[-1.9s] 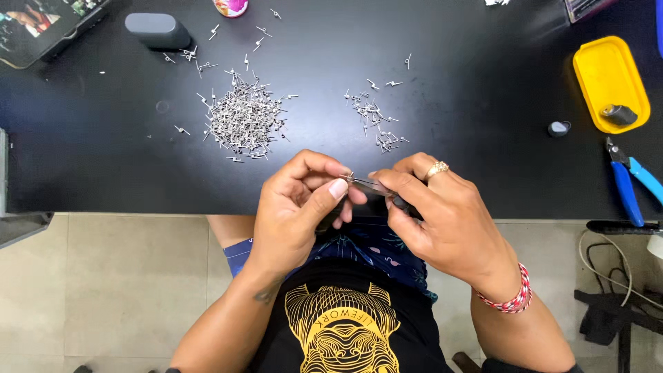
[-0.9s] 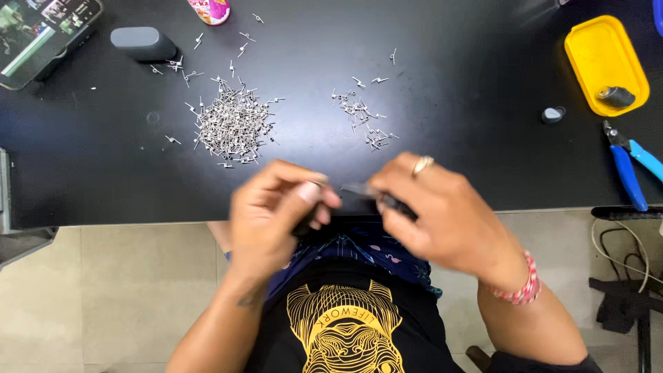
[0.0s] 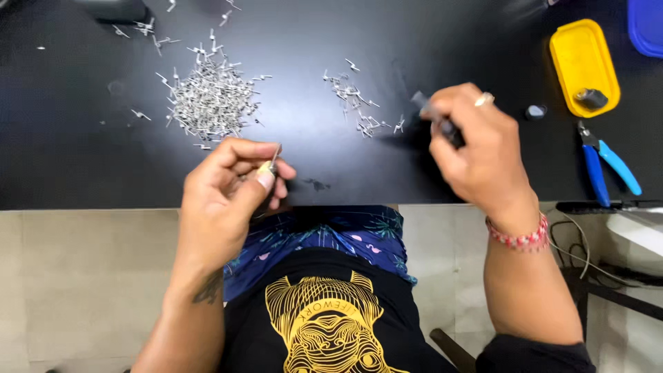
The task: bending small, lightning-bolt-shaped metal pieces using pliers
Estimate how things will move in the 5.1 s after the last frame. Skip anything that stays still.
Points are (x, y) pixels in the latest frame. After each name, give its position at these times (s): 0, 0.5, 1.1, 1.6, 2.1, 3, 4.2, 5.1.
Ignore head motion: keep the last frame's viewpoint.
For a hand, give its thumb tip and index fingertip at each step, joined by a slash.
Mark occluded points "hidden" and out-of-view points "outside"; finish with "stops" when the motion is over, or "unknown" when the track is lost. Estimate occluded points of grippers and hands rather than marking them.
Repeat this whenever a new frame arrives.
black-handled pliers: (439, 119) (404, 136) (461, 117) (424, 167) (394, 182) (381, 201) (380, 196) (399, 126)
small black and yellow screwdriver-like tool: (267, 176) (317, 182) (329, 182) (343, 190) (335, 200) (318, 203) (309, 199) (234, 144)
lightning-bolt-shaped metal piece: hidden hidden (427, 118) (377, 177) (353, 161) (338, 181) (339, 189) hidden
left hand: (269, 172)/(274, 157) (332, 188)/(340, 167) (347, 182)/(358, 165) (372, 181)/(368, 178) (348, 169)/(348, 164) (332, 170)/(334, 182) (331, 195)/(330, 190) (243, 141)/(238, 127)
right hand: (443, 127)/(428, 119) (418, 135)/(399, 128) (434, 118)/(440, 109) (384, 175)/(404, 174) (401, 181)/(382, 160) (386, 207)/(362, 186) (386, 198)/(363, 173) (414, 138)/(404, 126)

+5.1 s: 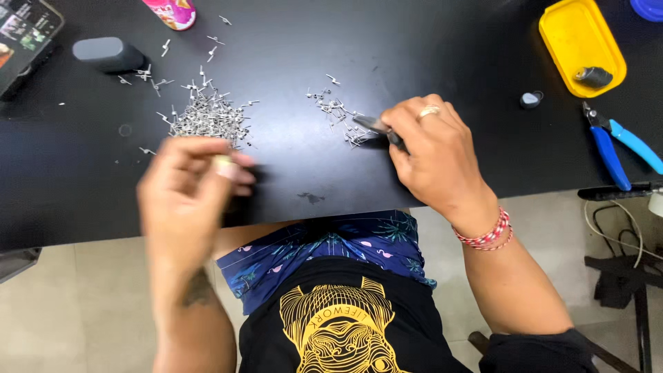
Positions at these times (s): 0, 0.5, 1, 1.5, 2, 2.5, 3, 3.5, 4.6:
black-handled pliers: (384, 130) (376, 169) (357, 187) (355, 197) (361, 206) (371, 198) (360, 201) (352, 224) (421, 158)
small black and yellow screwdriver-like tool: (223, 166) (305, 204) (291, 213) (292, 210) (299, 236) (294, 211) (288, 211) (275, 229) (258, 192)
small pile of metal pieces: (341, 116) (341, 116) (341, 116) (341, 116) (341, 116) (341, 116) (341, 116) (341, 116) (378, 150)
lightning-bolt-shaped metal piece: hidden (335, 189) (307, 173) (313, 181) (318, 193) (310, 187) (313, 193) (308, 225) hidden
left hand: (231, 162)/(225, 150) (330, 193)/(332, 192) (298, 180)/(302, 177) (301, 178)/(305, 187) (316, 207)/(301, 208) (312, 193)/(301, 162) (308, 199)/(308, 193) (302, 228)/(299, 226) (264, 184)/(262, 171)
right hand: (401, 139)/(388, 129) (342, 183)/(362, 180) (361, 190)/(338, 170) (358, 202)/(332, 186) (365, 205)/(336, 193) (375, 199)/(349, 177) (367, 200)/(341, 180) (360, 220)/(332, 202) (424, 160)/(406, 153)

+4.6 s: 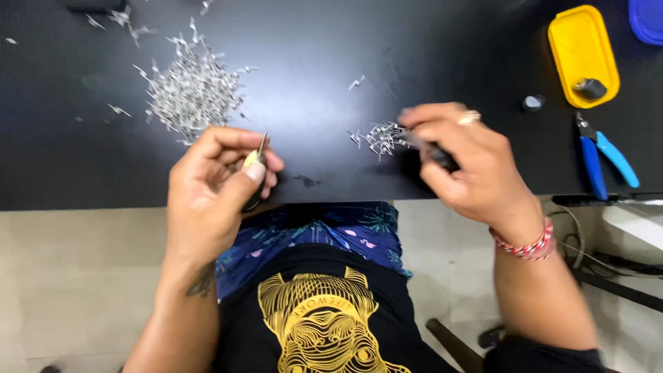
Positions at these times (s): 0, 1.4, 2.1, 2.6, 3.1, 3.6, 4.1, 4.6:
black-handled pliers: (431, 150) (421, 180) (375, 186) (365, 194) (369, 201) (379, 201) (363, 211) (429, 185)
small black and yellow screwdriver-like tool: (254, 171) (337, 200) (309, 207) (300, 205) (307, 217) (298, 208) (288, 212) (225, 199)
lightning-bolt-shaped metal piece: hidden (374, 190) (329, 166) (323, 173) (326, 182) (316, 180) (319, 201) hidden
left hand: (261, 163)/(260, 147) (362, 197)/(371, 188) (322, 175)/(325, 171) (312, 167)/(315, 180) (324, 197)/(310, 197) (314, 186)/(309, 152) (313, 205)/(311, 202) (238, 193)/(216, 177)
right hand: (433, 153)/(417, 144) (376, 187)/(389, 180) (378, 186)/(356, 166) (372, 199)/(345, 179) (375, 204)/(346, 182) (383, 200)/(359, 176) (375, 205)/(342, 189) (424, 185)/(411, 174)

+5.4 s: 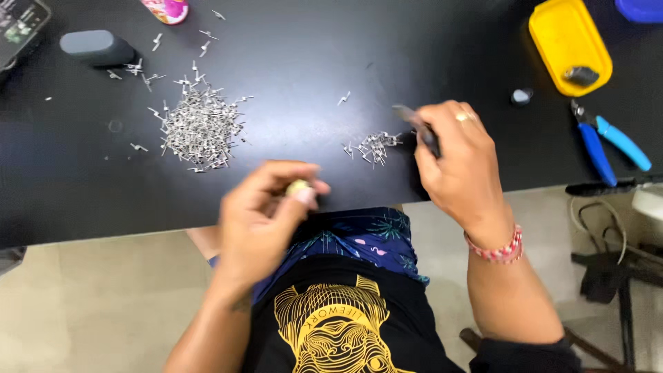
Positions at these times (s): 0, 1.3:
black-handled pliers: (423, 131) (355, 189)
small black and yellow screwdriver-like tool: (298, 191) (297, 213)
right hand: (427, 135)/(421, 130) (365, 187)/(338, 172)

